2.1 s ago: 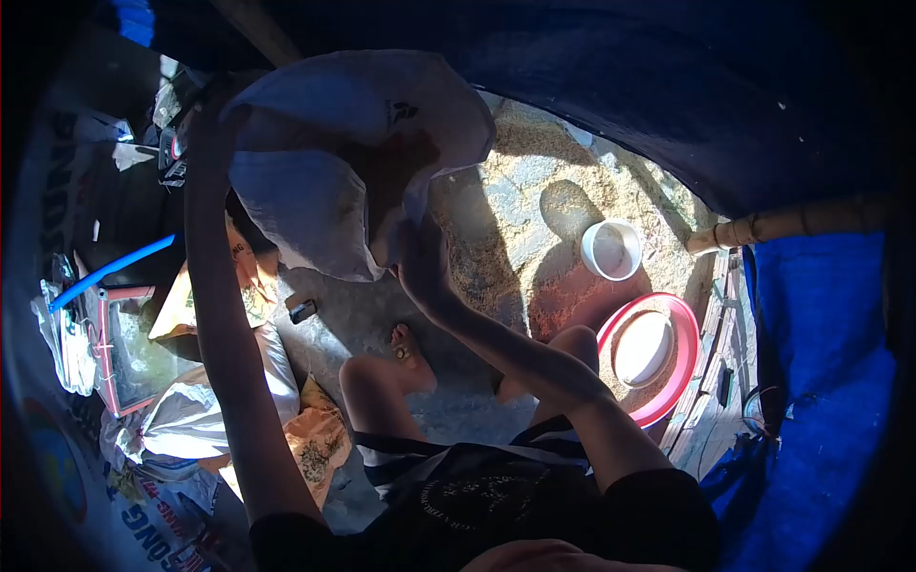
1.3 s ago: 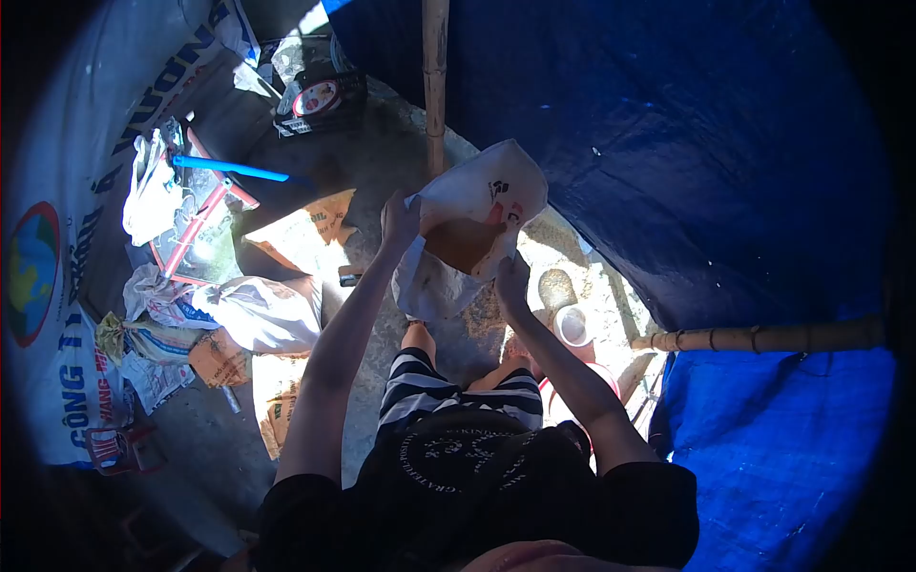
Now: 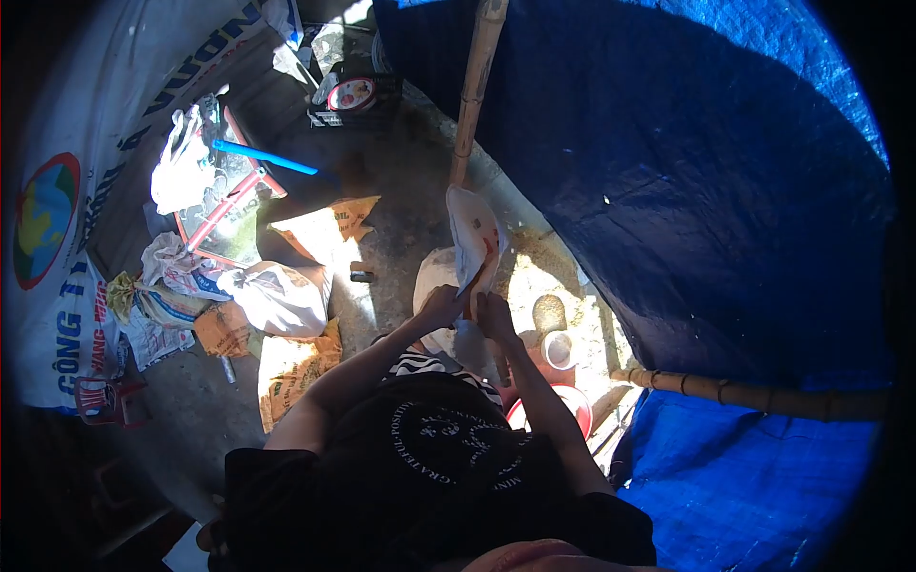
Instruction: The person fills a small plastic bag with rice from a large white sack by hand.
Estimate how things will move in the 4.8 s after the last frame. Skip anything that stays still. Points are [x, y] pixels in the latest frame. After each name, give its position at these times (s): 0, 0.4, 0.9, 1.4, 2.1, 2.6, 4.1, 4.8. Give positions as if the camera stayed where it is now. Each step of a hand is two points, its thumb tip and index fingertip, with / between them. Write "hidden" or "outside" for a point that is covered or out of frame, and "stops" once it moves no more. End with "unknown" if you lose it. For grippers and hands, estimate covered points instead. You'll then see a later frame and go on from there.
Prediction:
white woven sack: [465, 272] [455, 266] [467, 280] [470, 296] [450, 290] [450, 274] [447, 291] [454, 280]
left hand: [465, 293]/[457, 309] [468, 295]/[450, 315] [457, 293]/[442, 308] [451, 304]/[443, 313] [440, 297]/[436, 303] [430, 278]/[427, 281] [422, 289]/[416, 278] [435, 262]/[430, 267]
right hand: [480, 300]/[480, 302] [499, 291]/[501, 300] [476, 304]/[484, 307] [453, 326]/[455, 319] [477, 360]/[482, 345] [518, 331]/[513, 316] [480, 312]/[475, 306] [507, 292]/[501, 284]

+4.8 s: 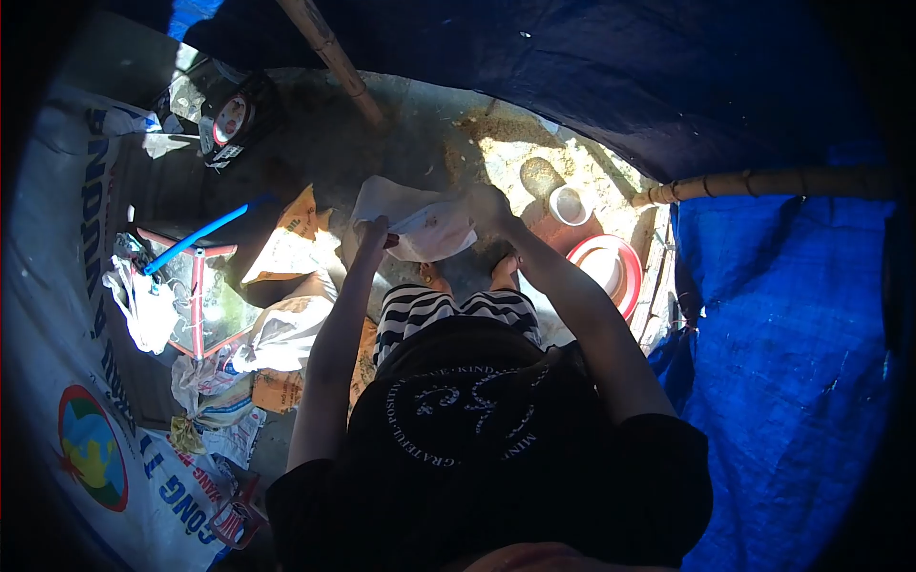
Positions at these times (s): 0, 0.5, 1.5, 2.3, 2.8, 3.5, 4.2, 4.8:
white woven sack: [415, 220] [402, 217] [433, 233] [421, 230] [420, 234] [424, 230] [413, 217] [414, 216]
left hand: [387, 216]/[387, 223] [392, 237]/[391, 245] [359, 253]/[361, 253] [425, 253]/[432, 250] [416, 251]/[426, 262] [403, 259]/[407, 259] [373, 224]/[374, 224] [374, 230]/[376, 231]
right hand: [472, 200]/[462, 195] [476, 214]/[468, 202] [508, 241]/[510, 227] [432, 254]/[446, 256] [450, 267]/[448, 267] [450, 244]/[467, 234] [453, 213]/[464, 201] [447, 210]/[457, 198]

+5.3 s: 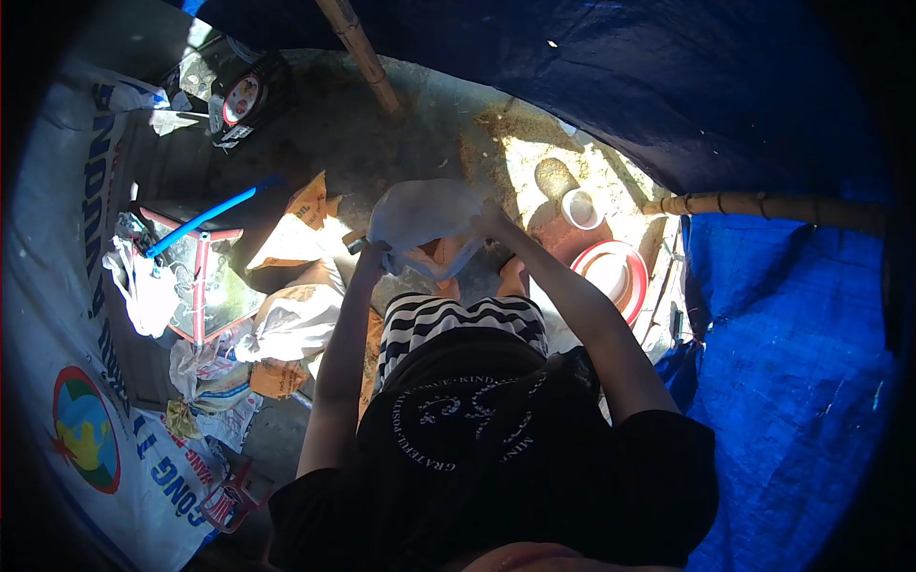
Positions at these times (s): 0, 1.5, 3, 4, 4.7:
white woven sack: [426, 223] [418, 211] [406, 205] [422, 202] [431, 201]
left hand: [384, 238]/[386, 235] [369, 219]/[371, 222] [358, 208]/[358, 200] [383, 207]/[366, 203] [413, 206]/[409, 187]
right hand: [475, 215]/[483, 200] [489, 186]/[496, 169] [494, 166]/[495, 155] [482, 177]/[489, 164] [444, 211]/[456, 189]

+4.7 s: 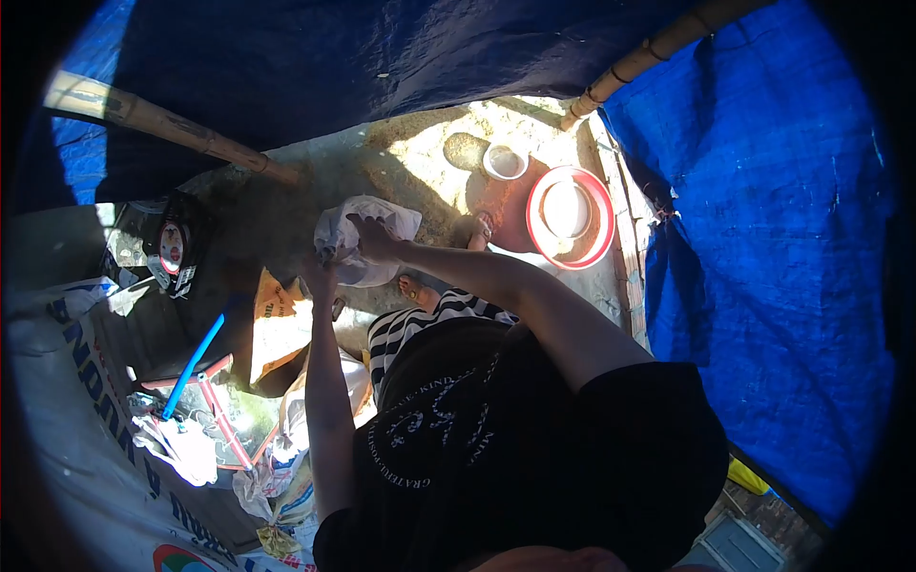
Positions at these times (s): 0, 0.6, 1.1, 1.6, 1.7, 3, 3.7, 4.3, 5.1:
white woven sack: [365, 239] [360, 236] [341, 245] [358, 247] stops
left hand: [330, 257]/[318, 245] [328, 232]/[298, 218] [442, 216]/[430, 198] [505, 235]/[495, 221] [489, 247]/[480, 239] [303, 340]/[289, 330] [206, 414]/[207, 416] [217, 424]/[208, 425] [193, 470]/[189, 460]
right hand: [355, 247]/[354, 222] [406, 232]/[399, 229] [512, 219]/[502, 215] [511, 214]/[498, 221] [491, 235]/[475, 230] [318, 334]/[312, 337] [213, 393]/[215, 390] [203, 396]/[206, 393] [204, 409]/[207, 408]

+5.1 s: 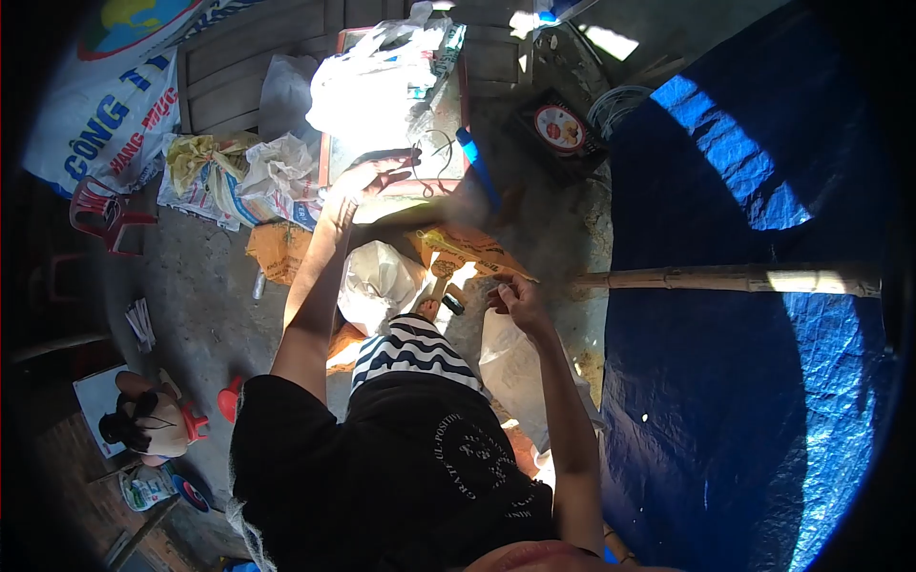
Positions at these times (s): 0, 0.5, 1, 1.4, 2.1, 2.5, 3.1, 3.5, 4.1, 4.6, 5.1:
thin blue string: [434, 150] [419, 190] [427, 232] [495, 291] [620, 405] [600, 477] [595, 503] [613, 489] [622, 504] [612, 508] [561, 428]
left hand: [388, 167]/[400, 160] [409, 193]/[420, 190] [401, 157]/[403, 154] [385, 101]/[388, 102] [597, 382]/[591, 382] [588, 422]/[580, 426] [593, 436]/[582, 442] [590, 402]/[594, 387] [613, 502]/[610, 502] [608, 509]/[615, 504] [563, 437]/[567, 425]
right hand: [503, 286]/[495, 279] [438, 217]/[447, 193] [477, 235]/[468, 244] [580, 304]/[565, 301] [638, 432]/[620, 447] [611, 514]/[595, 519] [598, 542]/[589, 538] [619, 521]/[607, 518] [636, 513]/[624, 512] [634, 522]/[630, 514] [584, 473]/[594, 459]

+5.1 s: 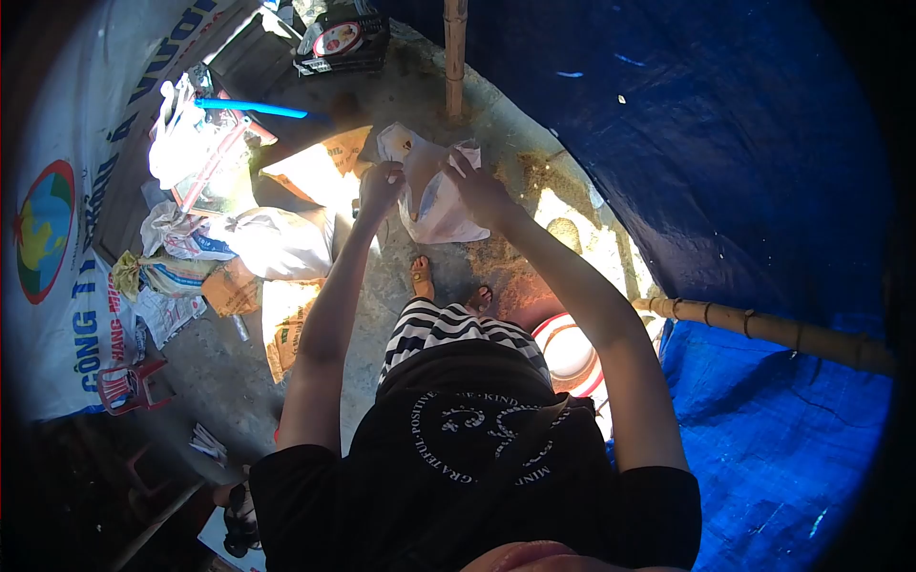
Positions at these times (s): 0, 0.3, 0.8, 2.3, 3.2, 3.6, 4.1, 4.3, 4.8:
white woven sack: [432, 189] [438, 192] [438, 195] [449, 209] [447, 209] [451, 205] [449, 201] [457, 205] [441, 197]
thin blue string: [389, 172] [382, 164] [372, 155] [406, 188] [444, 163] [442, 150] [427, 152] [420, 152] hidden
left hand: [403, 177]/[398, 166] [418, 170]/[410, 161] [396, 181]/[396, 171] [387, 200]/[386, 196] [439, 180]/[445, 160] [438, 152]/[441, 146] [471, 167]/[466, 141] [464, 190]/[460, 145] [468, 162]/[467, 155]
right hand: [468, 193]/[451, 163] [435, 187]/[420, 165] [468, 200]/[464, 188] [496, 188]/[497, 176] [500, 185]/[500, 181] [506, 181]/[542, 132] [478, 180]/[482, 172] [495, 180]/[499, 174] [458, 175]/[472, 144]

